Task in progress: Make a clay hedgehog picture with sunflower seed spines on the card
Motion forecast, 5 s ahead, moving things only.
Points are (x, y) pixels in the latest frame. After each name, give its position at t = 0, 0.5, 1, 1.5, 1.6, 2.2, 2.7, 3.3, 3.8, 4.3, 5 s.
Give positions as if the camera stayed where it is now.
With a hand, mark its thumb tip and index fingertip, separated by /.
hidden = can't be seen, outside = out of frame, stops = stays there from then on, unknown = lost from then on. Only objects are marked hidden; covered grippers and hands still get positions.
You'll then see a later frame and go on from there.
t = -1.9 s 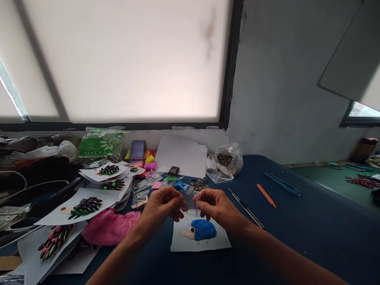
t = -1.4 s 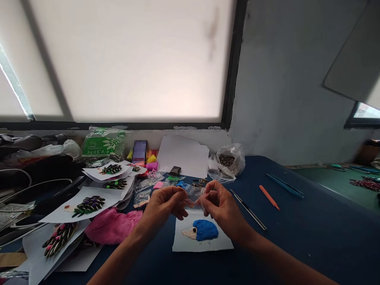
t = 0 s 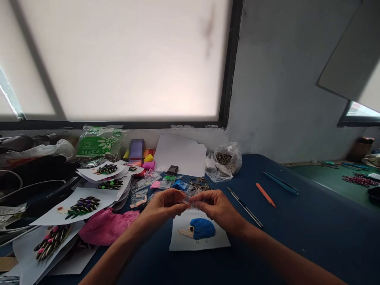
left hand: (191, 205)/(188, 200) (192, 206)/(184, 201) (194, 206)/(183, 204) (195, 206)/(181, 200) (194, 205)/(180, 200) (193, 208)/(181, 196) (195, 206)/(185, 198) (197, 208)/(188, 204) (193, 210)/(185, 198) stops
right hand: (192, 202)/(188, 207) (190, 202)/(187, 209) (189, 206)/(187, 211) (188, 207)/(188, 212) (189, 206)/(187, 211) (186, 209)/(185, 213) (188, 211)/(186, 216) (187, 210)/(184, 211) (188, 209)/(187, 212) (188, 207)/(189, 214) (186, 209)/(190, 215)

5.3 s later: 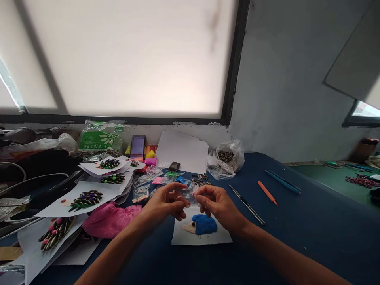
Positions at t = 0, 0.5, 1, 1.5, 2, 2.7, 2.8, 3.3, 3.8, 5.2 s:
small clear plastic bag of orange clay: (189, 196) (168, 190) (167, 194) (163, 194) hidden hidden hidden hidden hidden (169, 194)
tiny orange clay ball: (195, 196) (196, 194) (194, 200) (189, 209) (188, 217) (181, 220) (180, 221) hidden hidden (183, 227)
left hand: (193, 203)/(188, 189) (169, 188)/(169, 188) (160, 195)/(162, 188) (176, 209)/(186, 210) (176, 210)/(184, 205) (177, 211)/(184, 209) (176, 211)/(184, 209) (176, 212)/(184, 209) (176, 211)/(184, 209) (160, 198)/(165, 189)
right hand: (193, 194)/(194, 201) (198, 188)/(196, 196) (192, 200)/(193, 205) (189, 208)/(193, 216) (189, 217)/(187, 223) (182, 223)/(180, 224) (183, 224)/(180, 226) (192, 226)/(180, 229) (193, 226)/(183, 230) (204, 205)/(197, 208)

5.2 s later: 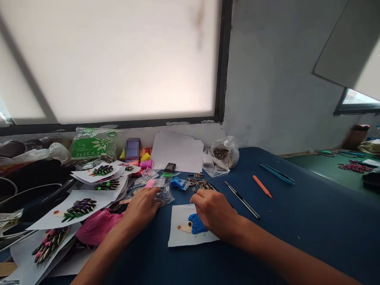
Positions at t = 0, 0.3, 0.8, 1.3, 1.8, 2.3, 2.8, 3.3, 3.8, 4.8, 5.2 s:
small clear plastic bag of orange clay: (164, 196) (170, 193) (180, 207) (186, 201) (189, 200) (191, 199) (193, 200) (185, 198) (183, 199) (182, 197) (184, 203)
left hand: (156, 200)/(161, 191) (167, 191)/(168, 186) (181, 198)/(180, 193) (185, 198)/(178, 204) (186, 199)/(180, 205) (194, 204)/(191, 207) (194, 210)/(194, 204) (182, 199)/(183, 204) (186, 197)/(183, 194) (186, 192)/(186, 200) (191, 199)/(188, 206)
right hand: (199, 203)/(192, 207) (192, 202)/(190, 207) (184, 209)/(182, 210) (188, 198)/(186, 200) (185, 197)/(184, 200) (184, 198)/(194, 202) (189, 198)/(197, 203) (184, 196)/(187, 202) (187, 196)/(191, 196) (186, 197)/(184, 195) (186, 203)/(185, 206)

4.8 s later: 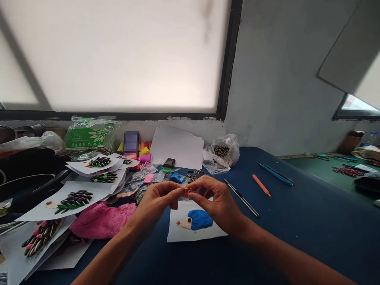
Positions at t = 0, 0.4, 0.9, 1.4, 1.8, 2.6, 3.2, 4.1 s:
small clear plastic bag of orange clay: (185, 192) (186, 199) (187, 193) (187, 198) (176, 192) hidden hidden hidden
small orange clay roll: hidden hidden hidden hidden (193, 185) (189, 194) (188, 196) hidden
left hand: (188, 188)/(187, 196) (193, 195)/(190, 202) (188, 186)/(185, 195) (193, 192)/(189, 200) (180, 185)/(175, 186) (193, 195)/(195, 203) (191, 197)/(187, 205) (185, 180)/(202, 206)
right hand: (188, 193)/(186, 191) (187, 199)/(186, 202) (191, 188)/(192, 190) (188, 194)/(186, 198) (194, 182)/(193, 189) (188, 193)/(191, 194) (186, 198)/(189, 192) (185, 200)/(187, 193)

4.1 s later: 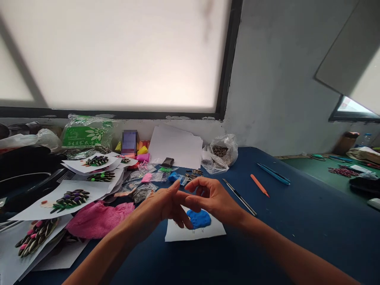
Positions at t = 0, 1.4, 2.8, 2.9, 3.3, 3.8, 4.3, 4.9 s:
small orange clay roll: hidden hidden (186, 200) (186, 200) (186, 196) (178, 184) (187, 192) (187, 194)
left hand: (183, 180)/(200, 205) (192, 197)/(201, 204) (191, 200)/(189, 213) (191, 198)/(190, 213) (189, 195)/(190, 206) (180, 183)/(183, 188) (191, 195)/(194, 207) (184, 180)/(202, 206)
right hand: (183, 199)/(185, 192) (185, 200)/(182, 196) (185, 202)/(183, 203) (185, 202)/(183, 204) (186, 196)/(185, 200) (186, 203)/(172, 184) (185, 196)/(184, 181) (182, 201)/(181, 186)

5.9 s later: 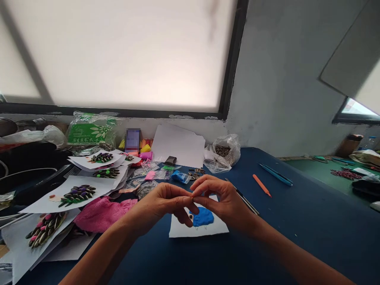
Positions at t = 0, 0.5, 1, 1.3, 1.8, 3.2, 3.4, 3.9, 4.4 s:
small orange clay roll: (192, 197) (200, 222) (197, 226) (196, 227) hidden hidden hidden hidden hidden
left hand: (196, 197)/(199, 209) (187, 226)/(199, 203) (186, 230)/(197, 208) stops
right hand: (194, 198)/(191, 200) (204, 221)/(202, 228) (201, 222)/(200, 231) (200, 223)/(201, 233) (199, 226)/(202, 237) (205, 237)/(199, 240) (205, 235)/(198, 238) (205, 236)/(199, 240) (206, 236)/(196, 235)

